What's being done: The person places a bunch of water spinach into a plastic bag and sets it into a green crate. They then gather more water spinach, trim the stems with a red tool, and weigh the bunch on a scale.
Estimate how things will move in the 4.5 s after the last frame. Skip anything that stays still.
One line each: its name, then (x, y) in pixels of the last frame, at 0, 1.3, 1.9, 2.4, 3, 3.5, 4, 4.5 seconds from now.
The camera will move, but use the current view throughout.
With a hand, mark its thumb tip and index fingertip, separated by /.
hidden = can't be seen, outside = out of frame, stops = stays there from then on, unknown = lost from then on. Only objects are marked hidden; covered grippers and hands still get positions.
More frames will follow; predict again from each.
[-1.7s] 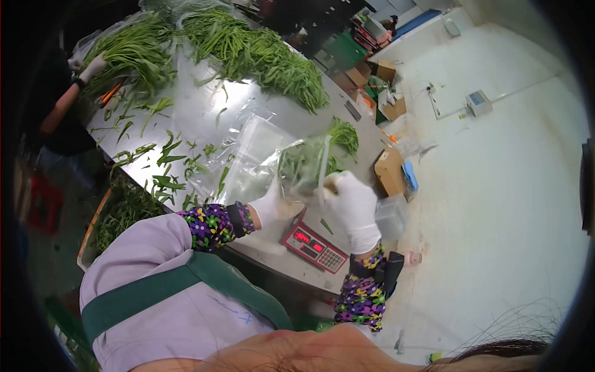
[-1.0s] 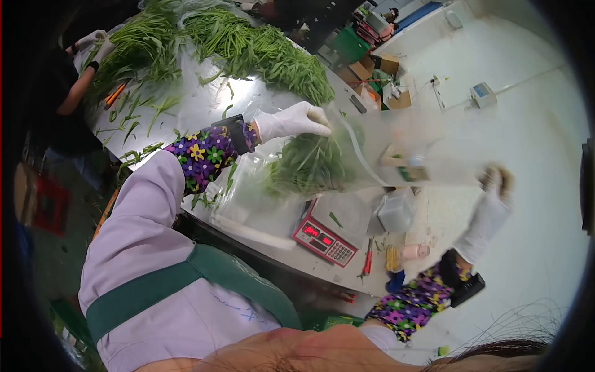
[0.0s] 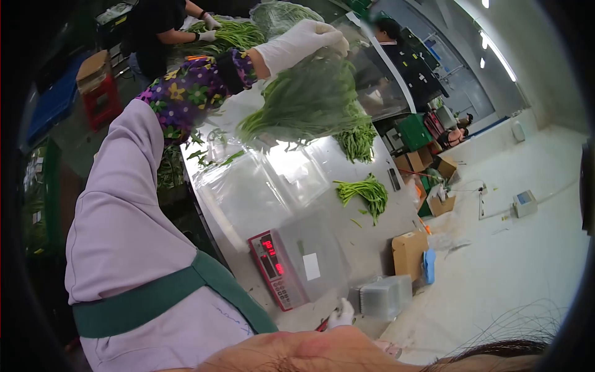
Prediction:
clear bag of water spinach: (307, 100) (307, 255) (302, 257) (300, 248) (298, 244) (294, 251) stops
left hand: (341, 35)/(343, 51) (250, 249)/(263, 246) (260, 254)/(255, 257) (242, 257)/(239, 259) (238, 251)/(236, 261) (239, 257)/(233, 262) stops
right hand: (336, 310)/(341, 303) (317, 314)/(314, 307) (320, 285)/(321, 283) (302, 291)/(303, 291) (287, 255)/(290, 255) (291, 174)/(296, 175) (292, 194)/(296, 196) (284, 240)/(286, 242)

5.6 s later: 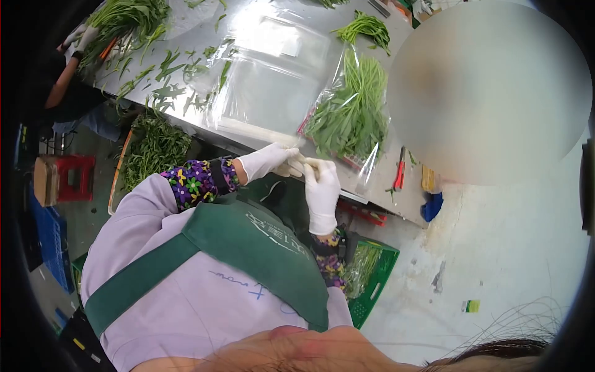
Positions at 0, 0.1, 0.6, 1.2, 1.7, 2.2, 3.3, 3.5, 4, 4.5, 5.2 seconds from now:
clear bag of water spinach: (350, 113) (350, 114) (355, 109) (362, 113) (361, 107) (365, 107) (466, 111) (450, 145) (435, 192) (403, 236) (396, 311)
left hand: (298, 152)/(302, 162) (297, 151)/(303, 160) (297, 152)/(304, 165) (302, 145)/(329, 146) (319, 106)/(317, 121) (336, 114)/(336, 92) (371, 107)/(371, 81) (396, 88)/(400, 87) (406, 142)/(402, 137) (407, 197)/(402, 192) (372, 265)/(383, 263)
right hand: (308, 166)/(310, 161) (294, 163)/(300, 158) (303, 242)/(308, 241) (366, 180)/(362, 164) (382, 147)/(375, 152) (382, 151)/(377, 154) (507, 146)/(491, 131) (492, 190)/(479, 173) (451, 232)/(442, 219) (391, 271)/(384, 263) (376, 322)/(372, 316)

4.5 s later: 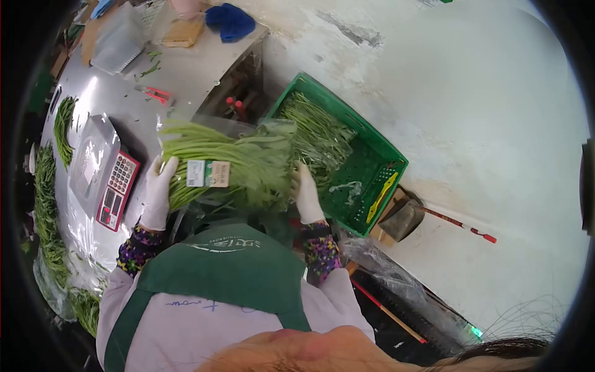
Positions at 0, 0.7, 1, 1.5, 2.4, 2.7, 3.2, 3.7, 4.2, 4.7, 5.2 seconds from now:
clear bag of water spinach: (232, 167) (363, 191) (350, 190) (360, 165) hidden hidden hidden hidden hidden hidden hidden
loose bunch of water spinach: (63, 126) (63, 126) (63, 126) (63, 126) (63, 126) (63, 126) (63, 126) (57, 111) (56, 116) hidden (42, 217)
red utility knife: (155, 94) (155, 94) (155, 94) (155, 94) (162, 109) (166, 103) (172, 94) stops
left hand: (174, 159)/(175, 151) (297, 165)/(305, 147) (273, 163)/(281, 152) (290, 152)/(294, 139) (173, 237)/(166, 228) (117, 279)/(108, 274) (40, 181)/(34, 186) (70, 134)/(56, 138) (63, 143)/(57, 146) (39, 189)/(42, 179) (71, 247)/(70, 230)
right hand: (303, 166)/(292, 161) (364, 213)/(359, 203) (362, 206)/(362, 203) (359, 181)/(376, 174) (153, 146)/(146, 134) (96, 163)/(86, 152) (107, 168)/(93, 159) (105, 172)/(93, 162) (106, 172)/(94, 162) (100, 168)/(86, 157) (69, 209)/(70, 199)

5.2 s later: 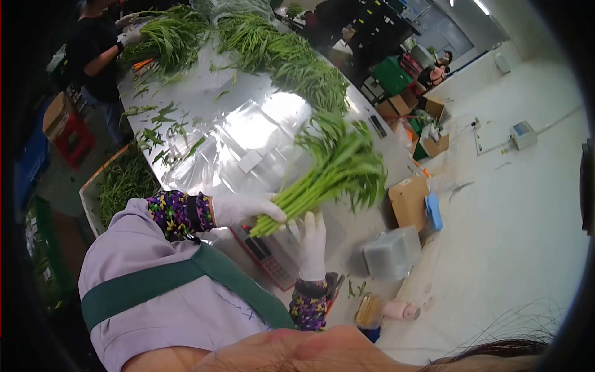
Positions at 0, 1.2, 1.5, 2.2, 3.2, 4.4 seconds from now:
loose bunch of water spinach: (330, 177) (279, 149) (205, 111) (190, 93) (225, 134) (187, 133)
stack of clear plastic bags: (237, 158) (222, 180) (239, 177) (237, 166) (204, 167) (204, 167)
left hand: (287, 219)/(296, 215) (261, 205)/(270, 192) (194, 167)/(205, 151) (180, 135)/(190, 130) (216, 192)/(217, 166) (170, 193)/(175, 168)
right hand: (309, 214)/(308, 203) (208, 224)/(212, 218) (204, 195)/(210, 190) (274, 129)/(279, 130) (226, 160)/(231, 150) (180, 165)/(183, 159)

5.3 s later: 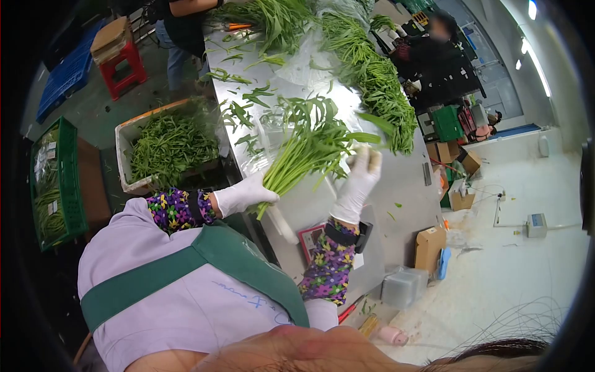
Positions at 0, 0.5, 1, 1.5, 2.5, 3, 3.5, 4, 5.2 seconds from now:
loose bunch of water spinach: (302, 151) (279, 130) (299, 135) (303, 142) (313, 187) (320, 172) (273, 167) (275, 205) (257, 166)
left hand: (278, 200)/(282, 175) (279, 170)/(284, 164) (295, 186)/(304, 172) (289, 192)/(292, 181) (308, 123)/(342, 140) (312, 153)/(323, 87) (317, 149)/(318, 136) (315, 204)/(325, 188) (293, 166)/(301, 145)
right hand: (361, 145)/(359, 147) (383, 178)/(378, 176) (334, 160)/(329, 158) (329, 161)/(330, 156) (302, 157)/(324, 127) (326, 150)/(340, 146) (331, 178)/(347, 147) (354, 143)/(360, 112) (345, 172)/(353, 172)

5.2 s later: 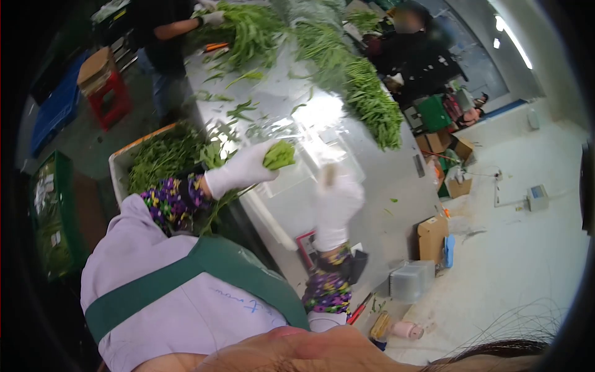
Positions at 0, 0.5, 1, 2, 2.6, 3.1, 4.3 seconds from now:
loose bunch of water spinach: (244, 177) (255, 184) (287, 179) (275, 219) (235, 223) (163, 166) (136, 140)
red utility knife: (359, 310) (359, 310) (359, 310) (361, 308) (383, 264) (180, 143) (188, 139)
left hand: (277, 173)/(282, 151) (284, 163)/(290, 142) (290, 159)/(292, 129) (283, 217)/(291, 205) (254, 216)/(257, 207) (177, 155)/(179, 145) (146, 139)/(147, 121)
right hand: (327, 171)/(335, 170) (238, 197)/(254, 164) (277, 170)/(279, 165) (359, 311)/(364, 314) (365, 269)/(376, 256) (190, 152)/(198, 151) (199, 153)/(207, 156)

